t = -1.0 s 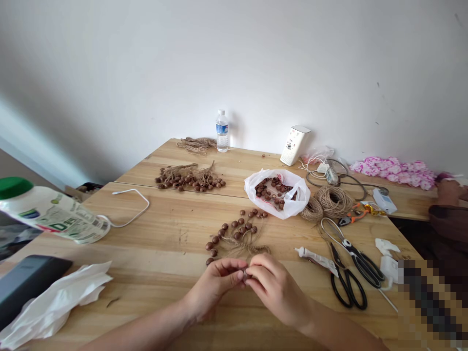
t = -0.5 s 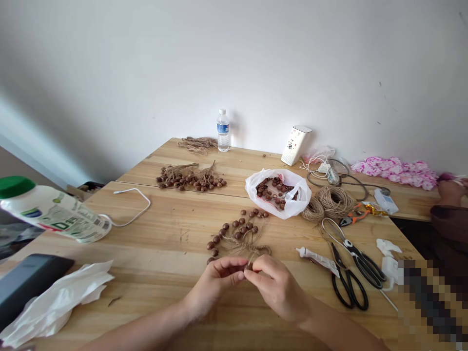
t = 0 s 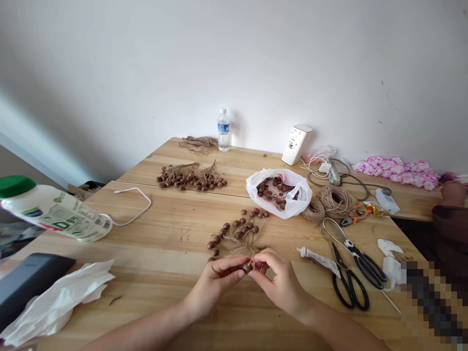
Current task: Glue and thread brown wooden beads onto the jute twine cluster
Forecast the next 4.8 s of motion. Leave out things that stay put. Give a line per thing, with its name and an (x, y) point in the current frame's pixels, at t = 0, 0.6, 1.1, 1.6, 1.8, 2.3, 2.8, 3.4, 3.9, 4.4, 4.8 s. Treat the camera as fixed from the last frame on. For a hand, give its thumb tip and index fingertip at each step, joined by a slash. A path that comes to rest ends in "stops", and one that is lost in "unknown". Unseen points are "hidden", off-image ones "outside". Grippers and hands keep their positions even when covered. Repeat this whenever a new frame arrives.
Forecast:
right hand: (252, 271)/(252, 265) (248, 275)/(248, 274) (248, 276)/(248, 279) (248, 275)/(250, 280) (247, 275)/(250, 281) (250, 277)/(251, 277) (250, 276)/(249, 272) (276, 237)/(274, 249) (274, 239)/(272, 248) (288, 227)/(288, 234) (280, 230)/(279, 228)

